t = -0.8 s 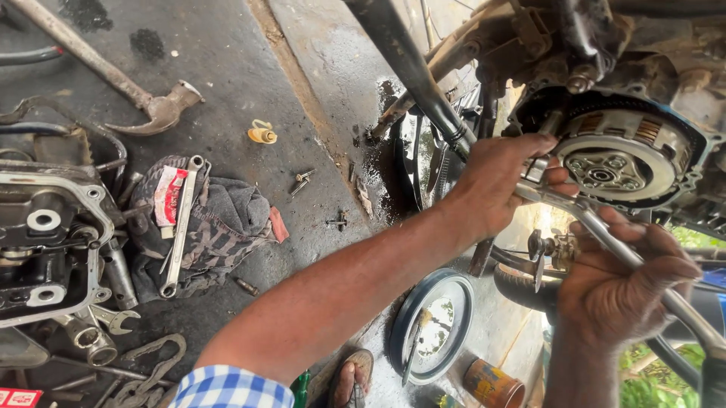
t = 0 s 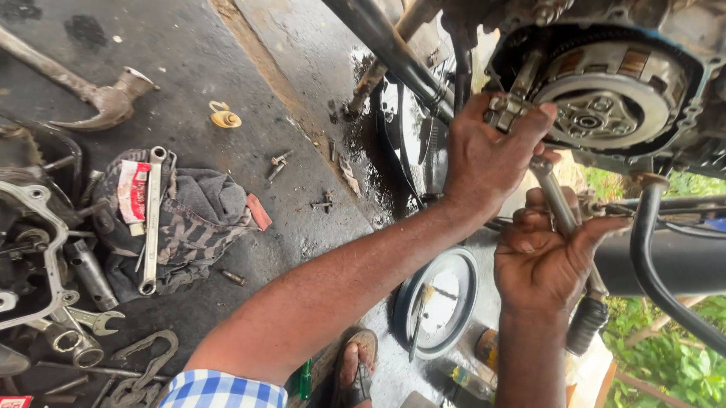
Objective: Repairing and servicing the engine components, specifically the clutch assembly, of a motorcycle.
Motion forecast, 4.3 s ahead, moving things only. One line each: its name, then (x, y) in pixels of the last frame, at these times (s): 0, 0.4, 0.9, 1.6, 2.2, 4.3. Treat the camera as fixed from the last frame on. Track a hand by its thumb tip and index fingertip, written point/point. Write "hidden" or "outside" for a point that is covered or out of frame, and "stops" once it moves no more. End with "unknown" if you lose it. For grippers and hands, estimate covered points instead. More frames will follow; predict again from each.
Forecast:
metal kick-start lever: (554, 198) (537, 213) (521, 208) (492, 222) (492, 214) (510, 228)
left hand: (547, 110)/(526, 102) (546, 113)/(514, 105) (551, 122)/(523, 103) (546, 142)/(536, 118) (548, 138)/(526, 129) (545, 124)/(547, 127)
right hand: (626, 217)/(559, 202) (511, 316)/(490, 286) (505, 289)/(533, 257) (477, 272)/(467, 261) (476, 279)/(467, 265) (510, 296)/(492, 278)

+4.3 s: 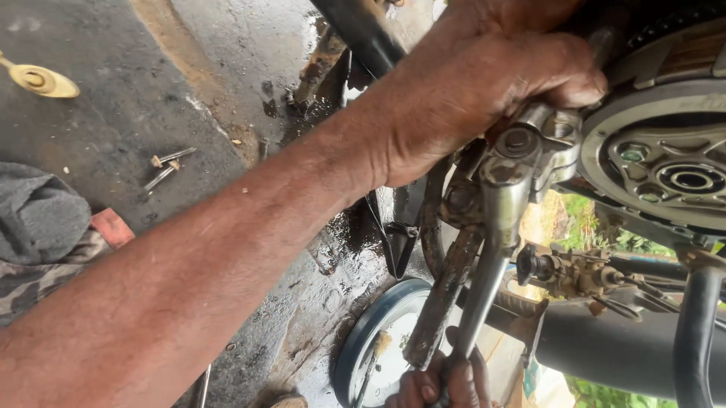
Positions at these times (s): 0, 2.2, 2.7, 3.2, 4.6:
metal kick-start lever: (492, 263) hidden hidden (570, 263) (625, 227)
left hand: (580, 80)/(581, 93) (534, 59)/outside (534, 48)/outside (540, 49)/outside (559, 65)/(546, 9)

